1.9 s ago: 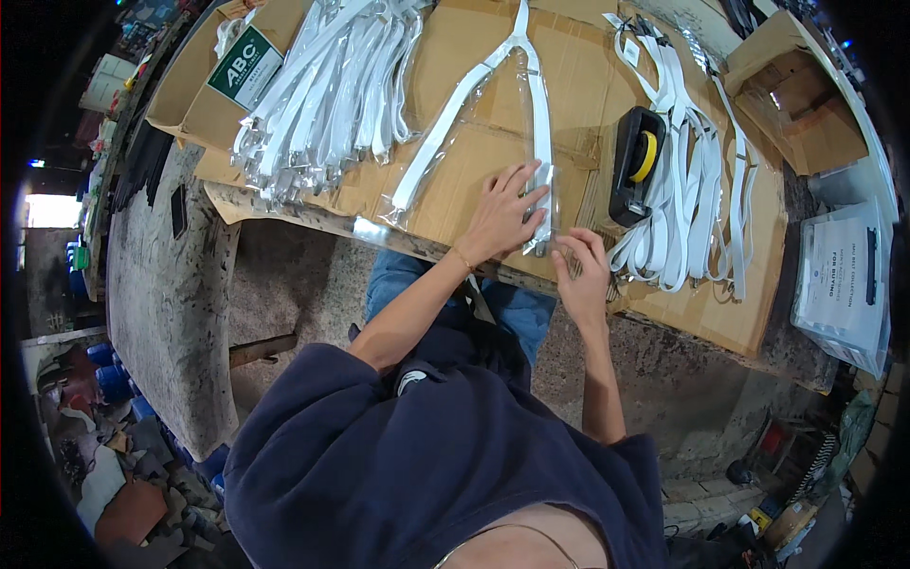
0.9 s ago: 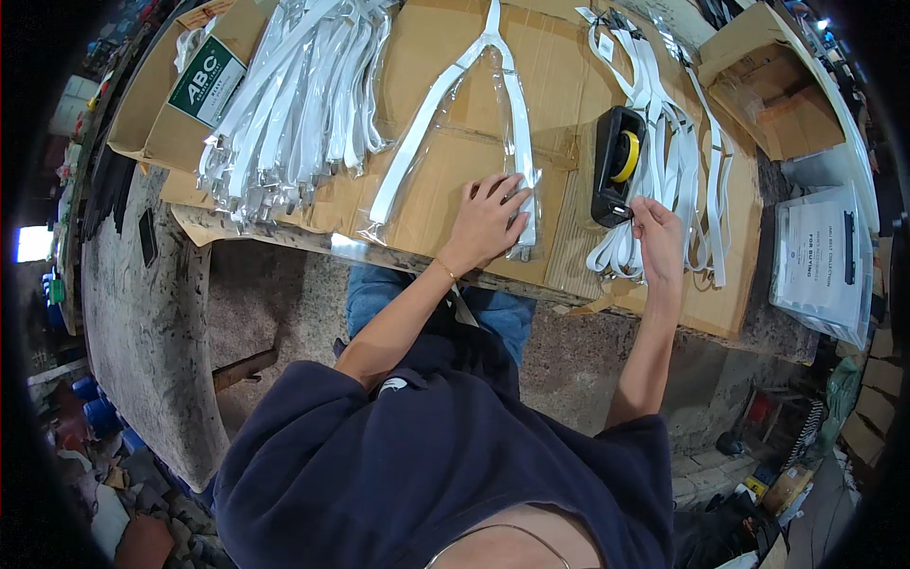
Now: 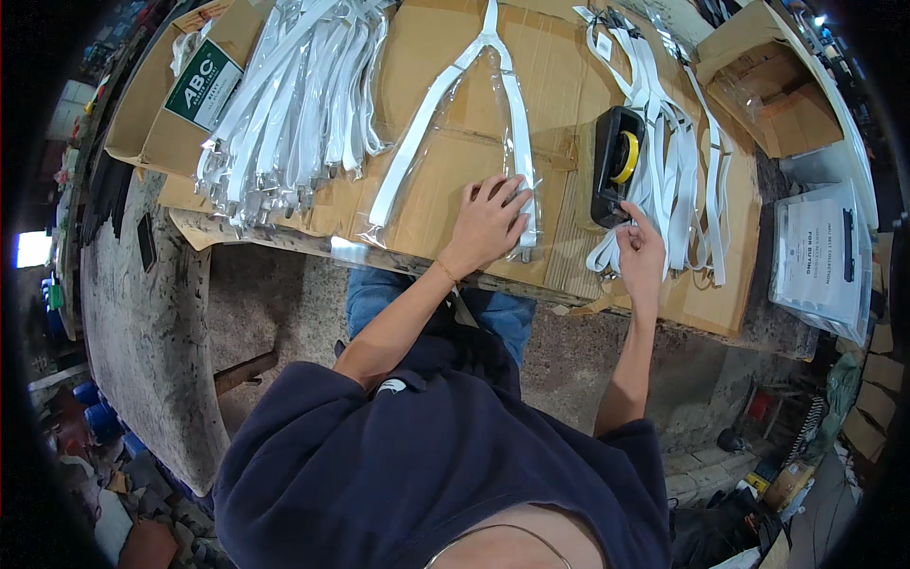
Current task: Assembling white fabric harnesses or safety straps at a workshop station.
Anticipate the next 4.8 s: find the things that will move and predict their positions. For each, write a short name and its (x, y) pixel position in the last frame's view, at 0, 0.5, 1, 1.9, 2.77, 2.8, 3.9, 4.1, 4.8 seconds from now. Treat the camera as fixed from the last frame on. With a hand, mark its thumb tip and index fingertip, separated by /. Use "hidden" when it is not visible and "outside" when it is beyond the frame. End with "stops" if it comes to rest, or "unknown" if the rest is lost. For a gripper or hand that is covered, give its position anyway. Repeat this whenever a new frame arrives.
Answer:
white Y-shaped harness in clear plastic sleeves: (488, 38) (488, 38) (488, 38) (488, 38) (488, 38) (488, 38) (488, 38) (488, 38) outside
left hand: (524, 217)/(527, 195) (525, 216)/(528, 194) (527, 214)/(529, 192) (527, 216)/(528, 193) (526, 215)/(527, 193) (526, 215)/(527, 194) (496, 235)/(490, 215) (507, 238)/(498, 219) (505, 237)/(500, 212)
right hand: (619, 232)/(624, 207) (625, 231)/(627, 204) (616, 222)/(622, 203) (532, 165)/(532, 170) (534, 157)/(550, 136) (533, 160)/(548, 137) (544, 129)/(552, 109) (499, 26)/(516, 21) outside

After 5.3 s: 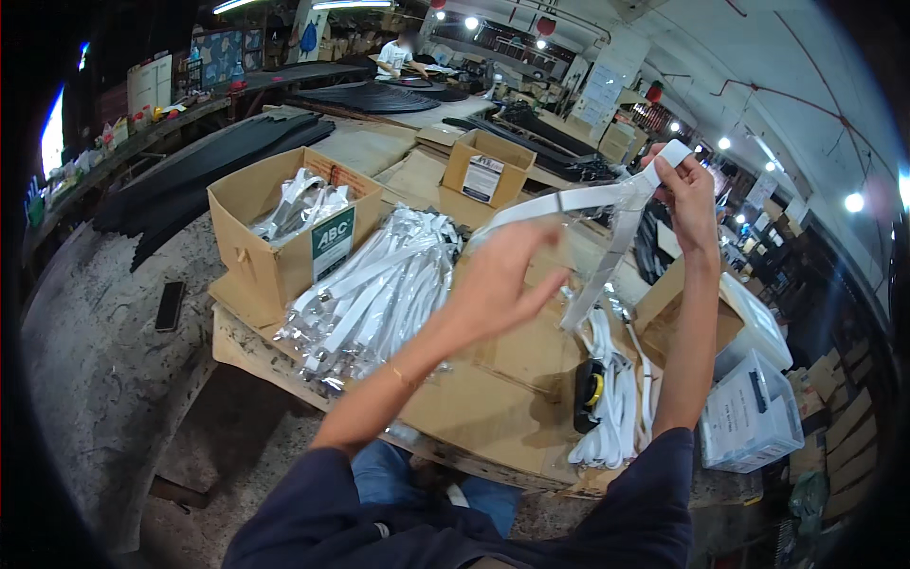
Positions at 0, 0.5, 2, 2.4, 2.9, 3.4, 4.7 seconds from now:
white Y-shaped harness in clear plastic sleeves: (626, 196) (615, 250) hidden hidden hidden hidden hidden
white Y-shaped harness with black clip and grey tag: (647, 367) (647, 367) (647, 367) (647, 367) (635, 373) (692, 365) (620, 296)
left hand: (566, 273)/(557, 247) (616, 266)/(614, 251) (466, 488)/(463, 486) (524, 442)/(523, 420) (525, 444)/(523, 421) (524, 432)/(521, 418) (627, 225)/(655, 269)
right hand: (655, 158)/(647, 149) (659, 156)/(637, 150) (480, 485)/(480, 478) (617, 383)/(615, 380) (627, 358)/(635, 358) (695, 362)/(691, 365) (608, 386)/(591, 374)

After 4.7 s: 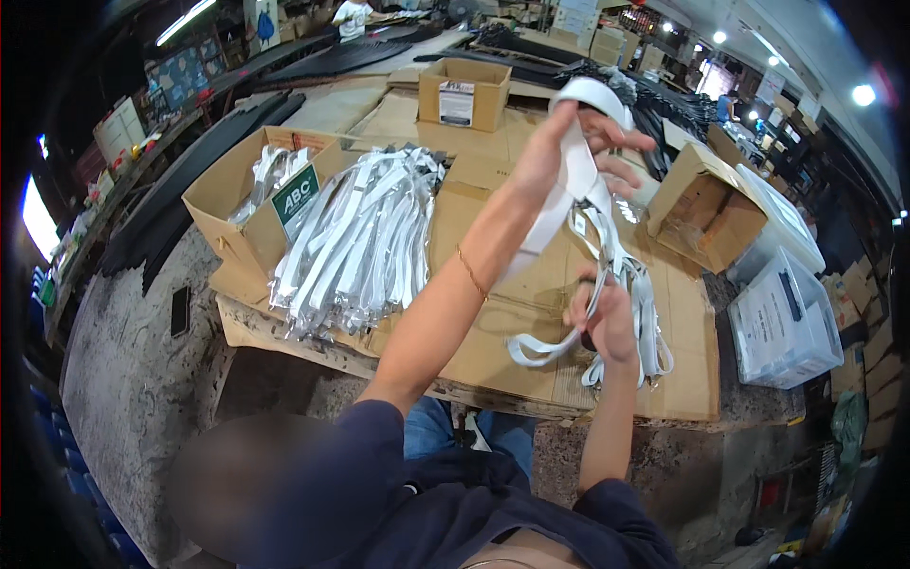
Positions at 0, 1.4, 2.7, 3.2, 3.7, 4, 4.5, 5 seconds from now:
white Y-shaped harness with black clip and grey tag: (583, 182) (531, 195) (488, 216) (493, 216) (496, 211) (499, 218) (495, 220) (486, 227)
left hand: (562, 92)/(616, 140) (545, 136)/(541, 171) (510, 234)/(495, 219) (495, 227)/(488, 211) (452, 305)/(439, 287) (446, 323)/(443, 321) (455, 348)/(445, 338) (456, 355)/(449, 349)
right hand: (596, 295)/(578, 282) (502, 234)/(513, 224) (544, 345)/(558, 338) (523, 376)/(527, 356) (461, 348)/(472, 337) (462, 345)/(462, 357) (455, 315)/(456, 324) (473, 307)/(476, 289)

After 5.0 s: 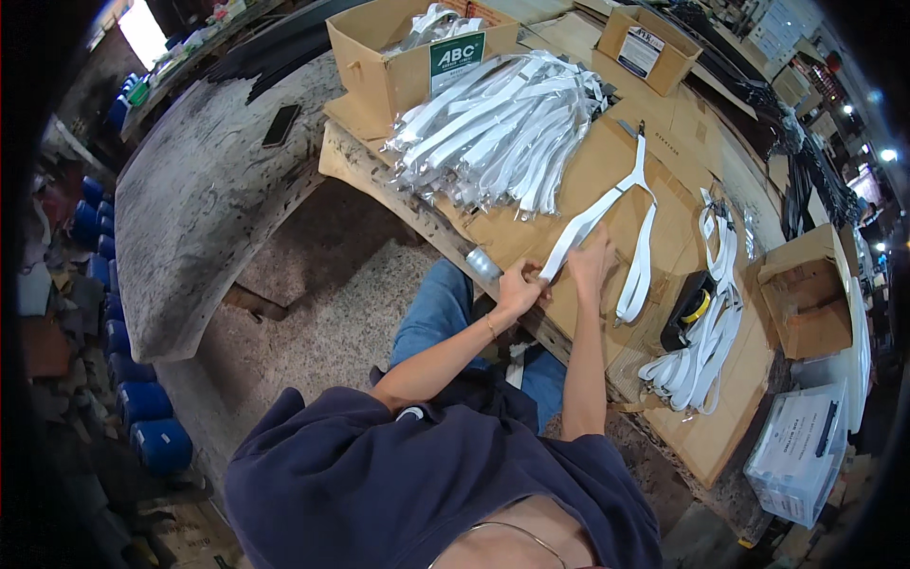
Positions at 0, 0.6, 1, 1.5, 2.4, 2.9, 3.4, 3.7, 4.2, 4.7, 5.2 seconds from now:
left hand: (547, 280)/(542, 270) (547, 291)/(551, 276) (542, 296)/(547, 285) (529, 298)/(536, 291) (514, 310)/(515, 308) (512, 311)/(515, 316) (516, 299)/(507, 312) (518, 300)/(507, 313) (516, 302)/(507, 315) (511, 306)/(506, 320) (518, 304)/(507, 303)
right hand: (585, 244)/(596, 229) (571, 257)/(589, 236) (589, 231)/(610, 219) (593, 228)/(608, 209) (607, 210)/(616, 202) stops

